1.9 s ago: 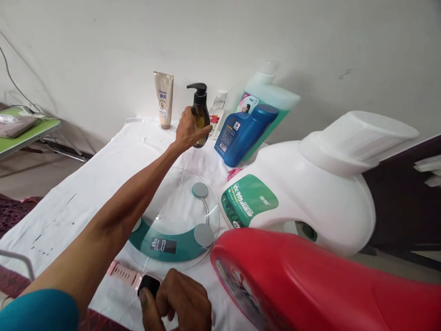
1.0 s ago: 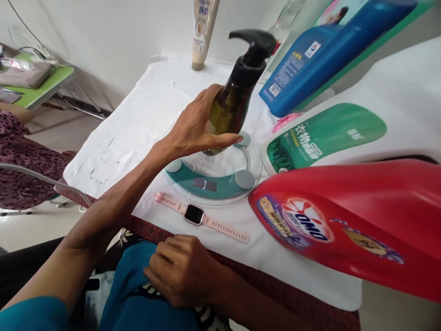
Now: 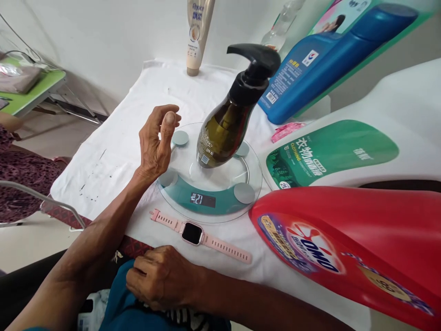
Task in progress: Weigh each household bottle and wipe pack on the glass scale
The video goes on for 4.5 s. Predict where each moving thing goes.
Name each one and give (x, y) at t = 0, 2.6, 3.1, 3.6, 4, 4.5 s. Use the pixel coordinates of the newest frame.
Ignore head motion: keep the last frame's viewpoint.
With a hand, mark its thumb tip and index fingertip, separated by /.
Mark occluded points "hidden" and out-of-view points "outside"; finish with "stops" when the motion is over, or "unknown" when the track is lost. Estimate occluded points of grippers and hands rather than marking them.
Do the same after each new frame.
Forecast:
small clear bottle with red label: (280, 29) (280, 29) (283, 30) (257, 41) (230, 110) (226, 118)
left hand: (172, 117)/(183, 112) (206, 40)/outside (290, 27)/(284, 22) (278, 29)/(257, 27) (258, 104)/(244, 99) (172, 87)/(188, 107)

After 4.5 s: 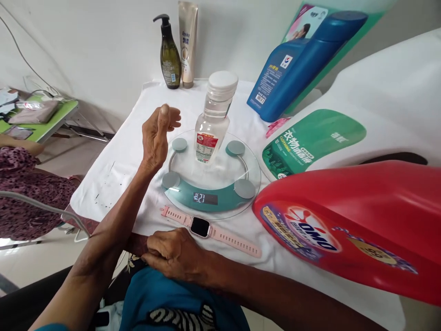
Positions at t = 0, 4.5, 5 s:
blue plastic bottle: (296, 69) (267, 71) (249, 89)
left hand: (165, 103)/(181, 116) (287, 80)/(259, 26) unknown

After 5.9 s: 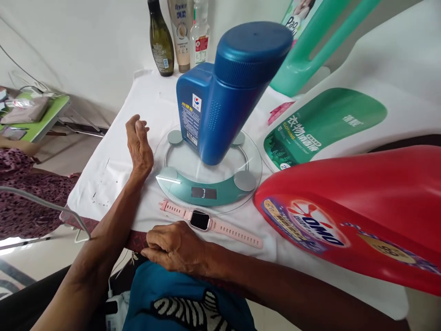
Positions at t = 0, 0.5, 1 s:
left hand: (138, 123)/(144, 117) (142, 121)/(150, 120) (151, 123)/(158, 124)

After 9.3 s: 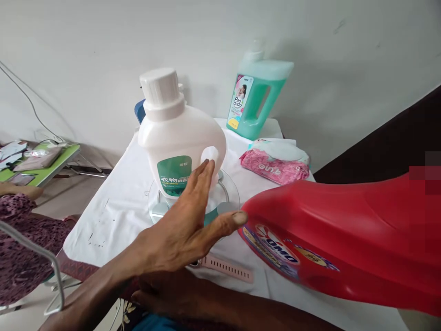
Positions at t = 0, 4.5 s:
red OMO detergent jug: (345, 237) (244, 147)
left hand: (245, 215)/(227, 167) (271, 184)/(233, 106)

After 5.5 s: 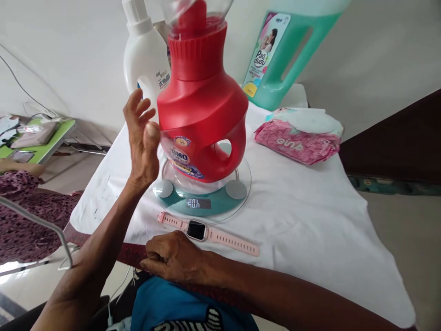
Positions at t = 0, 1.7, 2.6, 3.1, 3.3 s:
red OMO detergent jug: (202, 120) (202, 120) (183, 121) (109, 104) (100, 108)

